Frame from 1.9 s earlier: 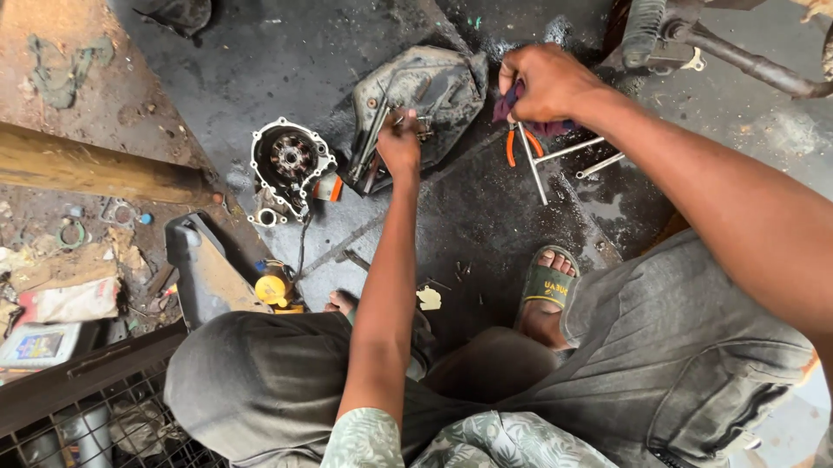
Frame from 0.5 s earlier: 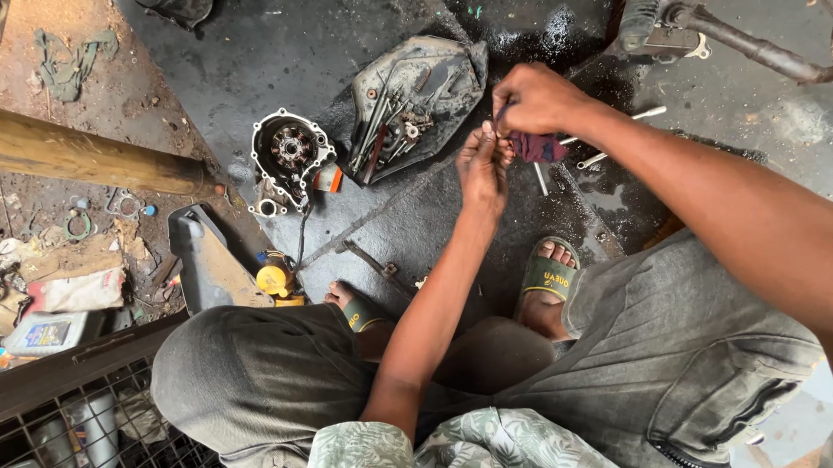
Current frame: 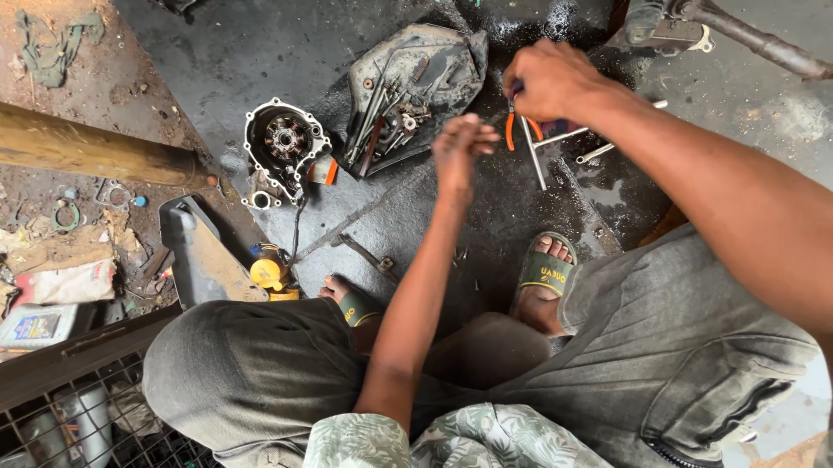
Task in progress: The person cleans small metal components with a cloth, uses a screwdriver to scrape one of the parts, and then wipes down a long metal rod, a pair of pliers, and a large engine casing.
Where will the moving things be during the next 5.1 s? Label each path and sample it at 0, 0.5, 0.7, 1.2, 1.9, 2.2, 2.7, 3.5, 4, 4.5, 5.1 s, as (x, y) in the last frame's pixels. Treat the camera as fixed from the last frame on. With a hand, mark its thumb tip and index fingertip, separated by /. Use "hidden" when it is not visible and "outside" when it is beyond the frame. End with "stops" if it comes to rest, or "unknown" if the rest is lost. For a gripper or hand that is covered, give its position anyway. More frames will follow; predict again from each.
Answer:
maroon and navy cloth: (540, 117) (556, 110) (554, 112) (531, 120) (514, 136) (501, 122) (518, 124) (499, 115) (499, 125) (505, 137) (528, 119)
small metal bolt: hidden hidden hidden (479, 194) (464, 119) (459, 114) (476, 106) (461, 106) (463, 103) (460, 106) hidden
left hand: (473, 116)/(480, 123) (444, 193)/(450, 189) (471, 250)/(467, 231) (471, 196)/(477, 185) (468, 117)/(466, 129) (461, 116)/(471, 138) (473, 114)/(468, 101) (457, 105)/(472, 128) (452, 109)/(471, 114) (466, 112)/(461, 87) (417, 112)/(423, 115)
right hand: (522, 108)/(509, 96) (532, 95)/(511, 81) (522, 97)/(501, 86) (498, 108)/(500, 92) (487, 132)/(485, 118) (477, 116)/(472, 99) (490, 114)/(491, 114) (491, 102)/(474, 95) (478, 125)/(459, 104) (469, 109)/(484, 114) (514, 91)/(503, 80)

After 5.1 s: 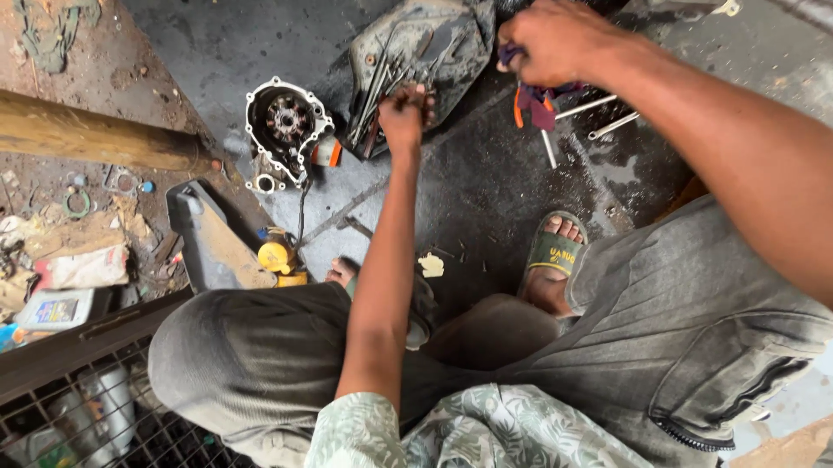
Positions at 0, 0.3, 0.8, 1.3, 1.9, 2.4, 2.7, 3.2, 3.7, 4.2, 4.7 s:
maroon and navy cloth: (535, 96) (552, 86) (497, 63) (483, 67) (499, 112) (485, 108) (470, 103) (479, 108) (495, 107) (495, 110) (504, 108)
small metal bolt: hidden hidden hidden (454, 95) (461, 96) (454, 92) (450, 87) (449, 91) (454, 76) (451, 92) hidden
left hand: (419, 91)/(425, 93) (444, 205)/(452, 192) (454, 229)/(459, 219) (450, 100)/(447, 87) (460, 92)/(456, 81) (448, 85)/(454, 96) (440, 84)/(457, 95) (447, 88)/(465, 104) (452, 83)/(445, 67) (454, 86)/(445, 74) (473, 98)/(464, 92)
right hand: (520, 65)/(508, 54) (508, 72)/(517, 47) (501, 39)/(500, 31) (518, 72)/(463, 52) (480, 89)/(487, 80) (478, 87)/(476, 75) (468, 80)/(458, 65) (460, 94)/(440, 78) (457, 68)/(467, 78) (469, 96)/(461, 89) (459, 71)/(509, 92)

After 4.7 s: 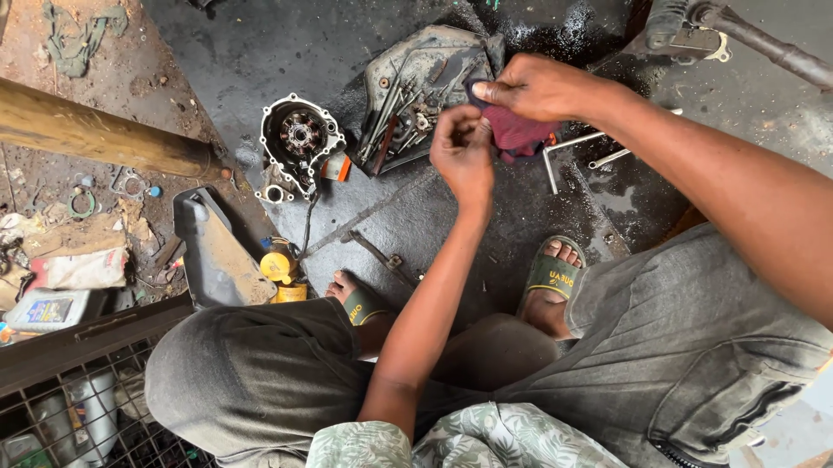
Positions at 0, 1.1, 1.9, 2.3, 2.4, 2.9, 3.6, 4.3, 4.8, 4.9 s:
maroon and navy cloth: (518, 129) (519, 112) (571, 117) (579, 104) (576, 106) (570, 108) (548, 138) (529, 137) (513, 117) (517, 128)
small metal bolt: hidden hidden hidden (499, 250) (499, 250) (501, 206) (507, 121) (478, 125) (468, 112) (461, 111)
left hand: (489, 118)/(481, 112) (482, 112)/(474, 96) (466, 126)/(464, 118) (417, 108)/(420, 121) (423, 114)/(418, 114) (488, 258)/(501, 244) (501, 128)/(500, 120) (479, 123)/(483, 125) (460, 111)/(477, 134) (456, 110)/(474, 127)
right hand: (477, 92)/(523, 114) (491, 66)/(497, 69) (528, 110)/(533, 87) (534, 100)/(537, 70) (534, 95)/(538, 67) (534, 101)/(537, 78) (520, 131)/(507, 113) (497, 126)/(489, 111) (492, 112)/(480, 100) (494, 118)/(480, 101)

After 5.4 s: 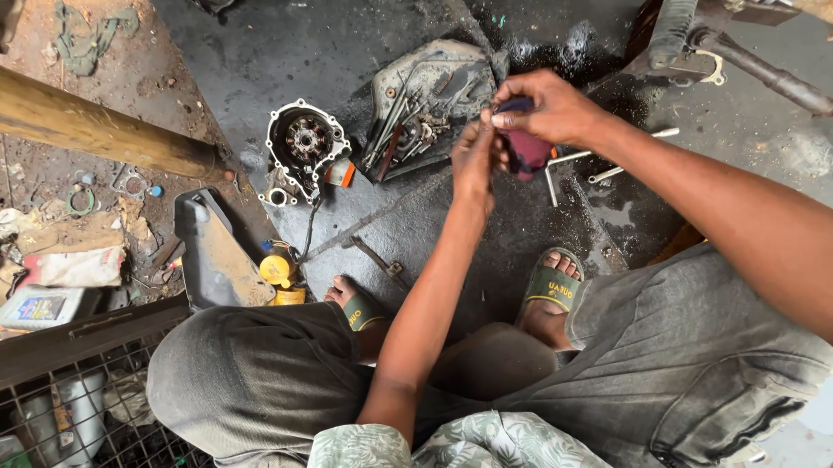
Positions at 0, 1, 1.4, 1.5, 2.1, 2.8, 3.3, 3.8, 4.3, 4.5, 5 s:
maroon and navy cloth: (525, 144) (564, 126) (568, 130) (568, 127) (558, 138) (534, 122) (538, 114) (540, 121) (533, 121) (536, 119) (546, 101)
small metal bolt: hidden hidden hidden hidden (513, 109) (500, 91) (497, 84) (497, 84) (504, 87) (503, 87) hidden
left hand: (487, 115)/(493, 128) (471, 242)/(483, 233) (481, 285)/(494, 277) (487, 258)/(495, 252) (509, 119)/(508, 114) (493, 99)/(500, 115) (480, 93)/(497, 107) (492, 98)/(487, 99) (499, 100)/(493, 92) (499, 96)/(493, 98) (467, 95)/(479, 115)
right hand: (497, 124)/(494, 115) (517, 102)/(526, 97) (525, 111)/(533, 95) (529, 105)/(536, 89) (525, 127)/(517, 119) (511, 112)/(503, 97) (512, 97)/(500, 76) (503, 98)/(506, 89) (505, 102)/(506, 88) (503, 106)/(502, 92) (522, 86)/(518, 77)

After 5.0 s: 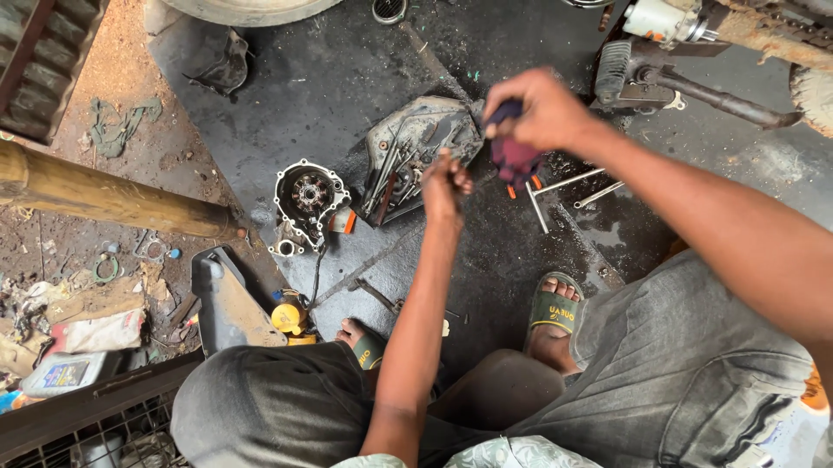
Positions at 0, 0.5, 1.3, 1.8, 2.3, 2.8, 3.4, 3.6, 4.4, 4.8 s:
maroon and navy cloth: (514, 152) (538, 152) (529, 151) (505, 178) (505, 181) (492, 159) (494, 162) (484, 150) (505, 159) (509, 161)
small metal bolt: hidden hidden hidden (472, 161) (466, 160) (460, 139) (464, 144) (461, 147) (464, 131) (470, 130)
left hand: (445, 149)/(457, 166) (453, 228)/(449, 232) (472, 261)/(476, 257) (477, 165)/(472, 154) (467, 160)/(466, 163) (458, 145)/(462, 146) (464, 143)/(468, 155) (452, 142)/(465, 164) (458, 135)/(471, 142) (476, 136)/(471, 131)
right hand: (491, 140)/(486, 133) (503, 130)/(501, 114) (494, 136)/(491, 120) (484, 167)/(477, 151) (477, 170)/(490, 165) (496, 141)/(478, 141) (487, 152)/(472, 141) (495, 149)/(467, 133) (478, 144)/(465, 129) (482, 140)/(468, 129)

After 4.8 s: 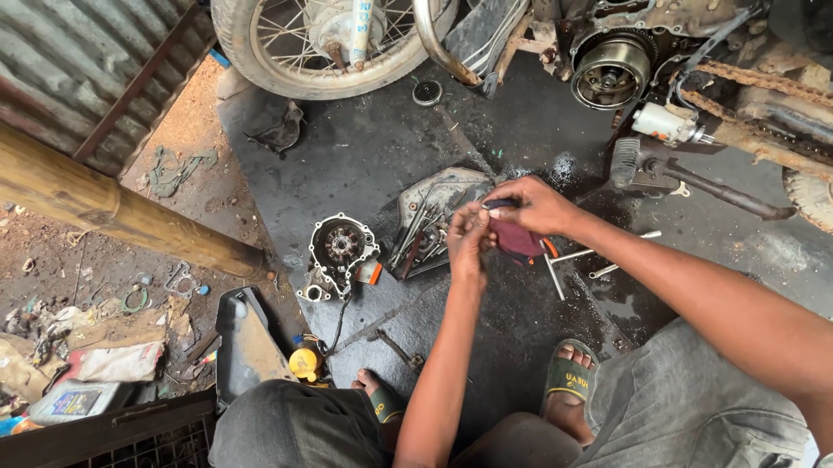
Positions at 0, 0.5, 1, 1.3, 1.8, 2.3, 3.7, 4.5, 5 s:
maroon and navy cloth: (515, 237) (526, 244) (539, 224) (552, 241) (542, 235) (548, 234) (532, 250) (535, 238) (508, 230)
thin dark metal pin: hidden hidden hidden hidden (445, 370) (459, 343) hidden hidden hidden
left hand: (487, 212)/(482, 207) (484, 217)/(482, 209) (459, 224)/(461, 221) (435, 261)/(434, 248) (434, 367)/(440, 358) (454, 342)/(457, 336) (488, 238)/(493, 217) (496, 222)/(494, 211) (483, 225)/(481, 214)
right hand: (492, 216)/(480, 206) (495, 219)/(491, 213) (510, 205)/(513, 196) (520, 217)/(522, 208) (509, 217)/(510, 205) (516, 216)/(517, 200) (514, 235)/(519, 236) (515, 220)/(517, 222) (499, 225)/(496, 219)

